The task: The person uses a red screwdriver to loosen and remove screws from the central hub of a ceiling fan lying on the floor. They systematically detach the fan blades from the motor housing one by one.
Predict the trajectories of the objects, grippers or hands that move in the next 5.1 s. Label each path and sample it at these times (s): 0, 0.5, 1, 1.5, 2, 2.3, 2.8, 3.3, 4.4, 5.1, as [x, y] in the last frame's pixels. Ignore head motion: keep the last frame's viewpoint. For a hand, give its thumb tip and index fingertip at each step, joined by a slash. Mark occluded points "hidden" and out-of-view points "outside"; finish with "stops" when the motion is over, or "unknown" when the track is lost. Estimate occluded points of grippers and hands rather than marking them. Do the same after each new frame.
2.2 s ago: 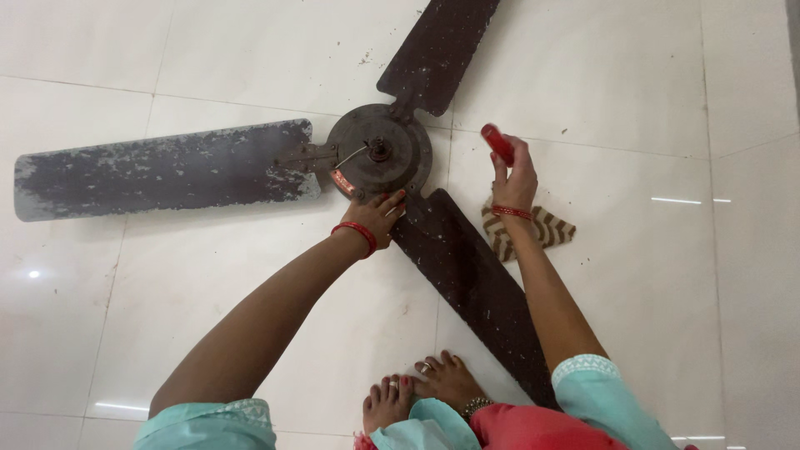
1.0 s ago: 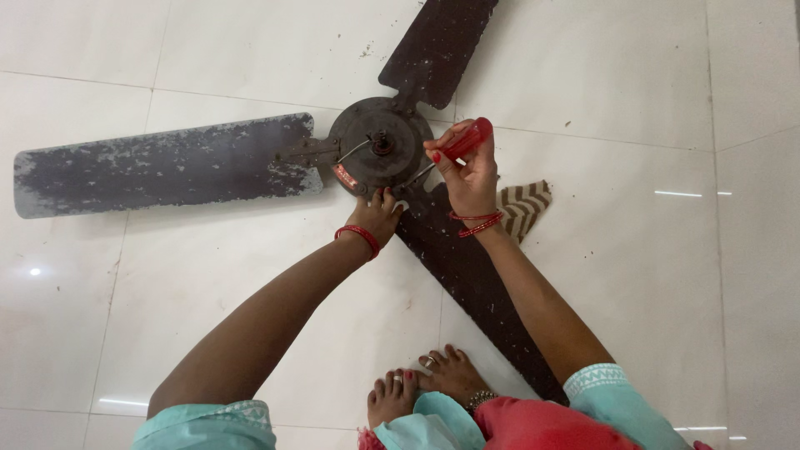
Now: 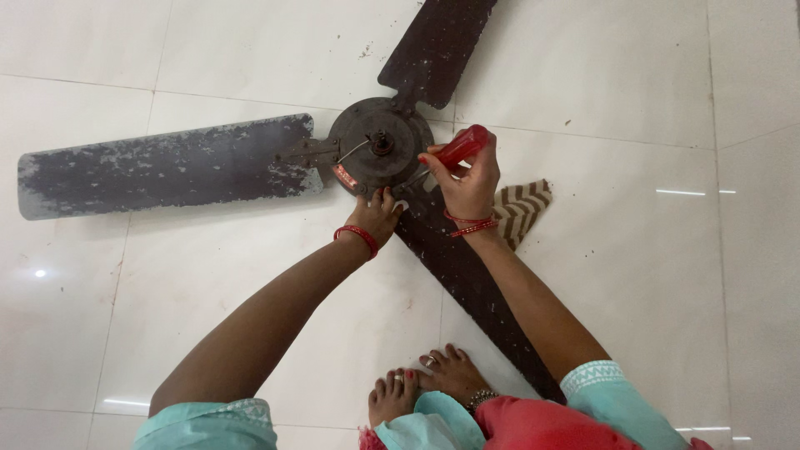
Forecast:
red-handled screwdriver: [446, 155] [442, 157] [445, 162] [423, 166] [414, 172] [436, 159] [429, 164] [421, 156] [420, 162] [410, 169]
right hand: [425, 152]/[458, 132] [418, 154]/[451, 132] [421, 157]/[454, 139] [397, 174]/[412, 156] [403, 189]/[404, 177] [419, 170]/[427, 148] [391, 168]/[429, 129] [403, 165]/[420, 135] [405, 150]/[419, 130] [415, 167]/[401, 164]

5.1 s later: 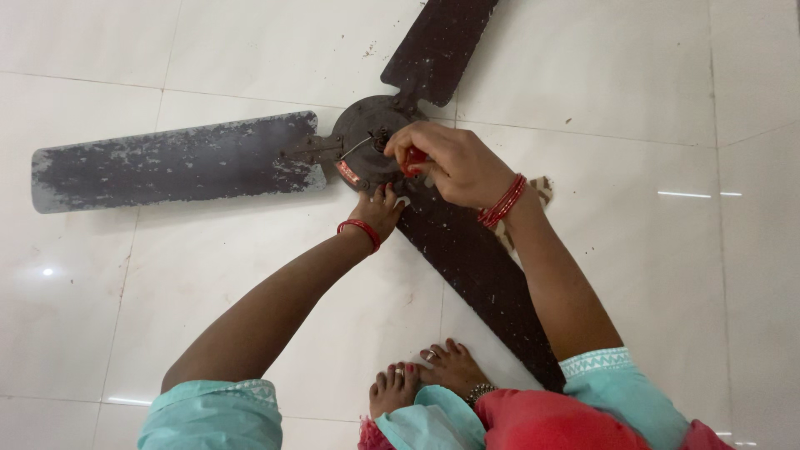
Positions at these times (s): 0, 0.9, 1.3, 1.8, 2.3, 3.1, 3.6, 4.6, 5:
right hand: [418, 161]/[404, 158] [421, 143]/[405, 122] [406, 155]/[403, 123] [421, 140]/[391, 135] [399, 154]/[405, 143] [412, 168]/[401, 166] [421, 149]/[424, 150] [433, 145]/[408, 107] [402, 145]/[404, 141]

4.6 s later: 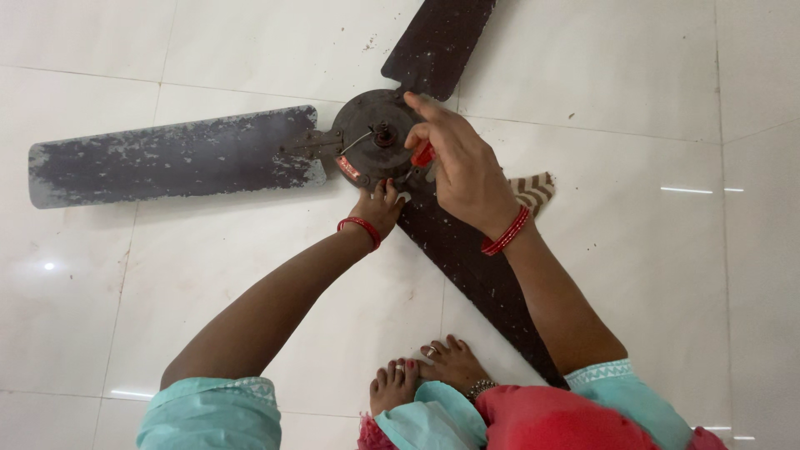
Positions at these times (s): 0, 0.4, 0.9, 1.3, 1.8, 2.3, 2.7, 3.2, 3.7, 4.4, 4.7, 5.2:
red-handled screwdriver: [421, 156] [414, 157] [421, 164] [421, 167] [423, 163] [424, 162] [452, 150] [542, 135] [503, 170] stops
right hand: [435, 144]/[410, 104] [403, 143]/[405, 139] [401, 166]/[412, 145] [413, 168]/[416, 146] [413, 131]/[452, 120] [426, 152]/[433, 141] [470, 141]/[470, 135] [589, 133]/[595, 133] [533, 184]/[539, 184] [396, 182]/[405, 176] [396, 176]/[407, 171] [393, 175]/[401, 168]

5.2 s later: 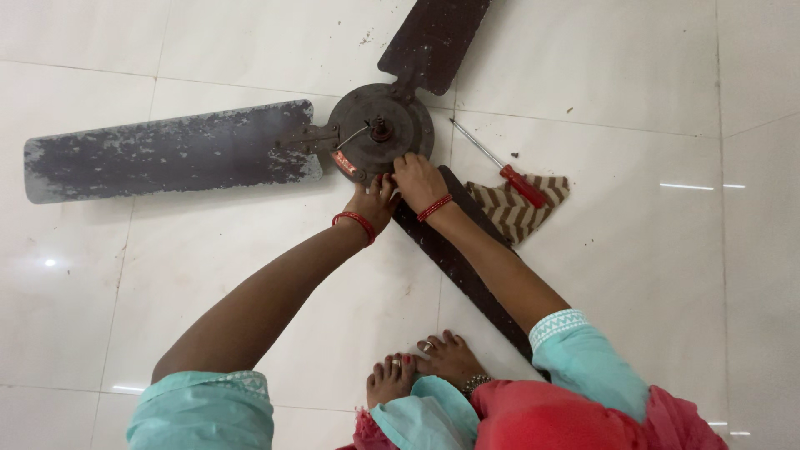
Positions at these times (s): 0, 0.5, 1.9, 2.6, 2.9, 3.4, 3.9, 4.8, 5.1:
dark brown fan blade: [472, 275] [472, 275] [472, 275] [472, 275] [481, 268] [485, 270] [509, 274] [515, 239] [515, 239]
left hand: [383, 214]/[398, 191] [383, 213]/[398, 190] [382, 217]/[398, 193] [381, 214]/[399, 191] [383, 212]/[400, 189] [379, 218]/[392, 200] [374, 226]/[403, 199] [410, 191]/[401, 180] [413, 189]/[400, 178]
right hand: [393, 175]/[402, 169] [396, 177]/[404, 169] [398, 179]/[395, 171] [456, 160]/[461, 158] [451, 174]/[458, 172] [446, 176]/[459, 178] [484, 180]/[499, 179] [373, 150]/[385, 118] [371, 152]/[387, 118]

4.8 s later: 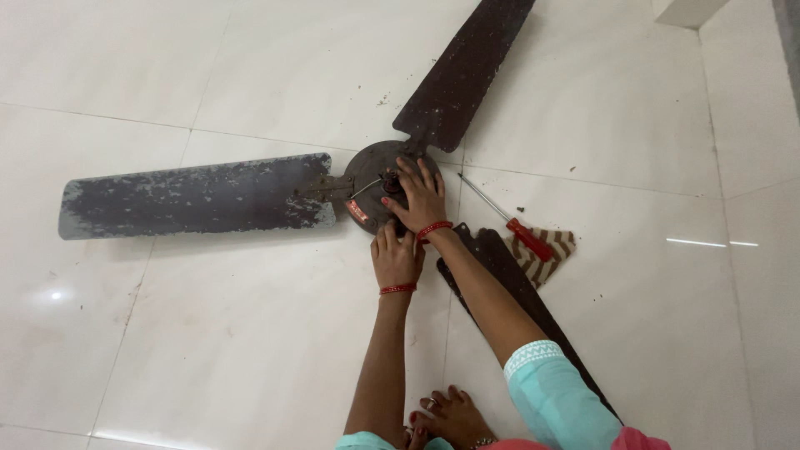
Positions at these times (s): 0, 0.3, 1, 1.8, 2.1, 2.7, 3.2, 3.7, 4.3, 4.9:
red-handled screwdriver: [511, 222] [511, 222] [511, 222] [513, 222] [517, 224] [511, 259] [496, 220] [455, 163] [458, 149] [485, 145]
left hand: [418, 244]/[410, 233] [421, 243]/[409, 231] [400, 231]/[372, 209] [439, 210]/[374, 194] [435, 208]/[372, 189] [431, 222]/[386, 176] [435, 229]/[386, 178] stops
right hand: [384, 202]/[398, 172] [382, 205]/[400, 172] [397, 218]/[409, 187] [516, 241]/[524, 222] [523, 240]/[528, 222] [518, 273]/[506, 276] [508, 231]/[502, 239] [484, 180]/[468, 172] [450, 158]/[463, 137] [484, 132]/[494, 119]

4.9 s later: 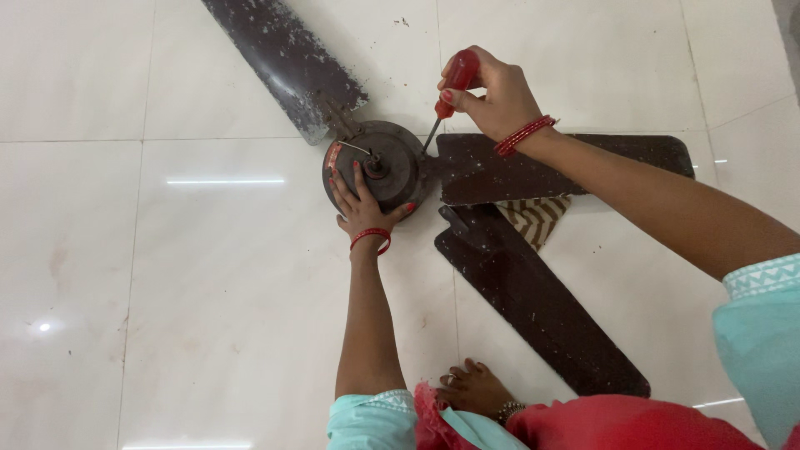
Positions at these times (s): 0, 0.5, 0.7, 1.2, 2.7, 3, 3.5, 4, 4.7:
red-handled screwdriver: [445, 108] [447, 109] [447, 110] [450, 107] [474, 89] [462, 96] [464, 110] [463, 110] [449, 121]
right hand: [441, 93]/[449, 79] [444, 94]/[453, 78] [444, 96]/[452, 79] [450, 90]/[460, 74] [483, 53]/[500, 45] [467, 64]/[485, 50] [471, 85]/[486, 74] [468, 88]/[482, 73] [463, 112]/[463, 103]

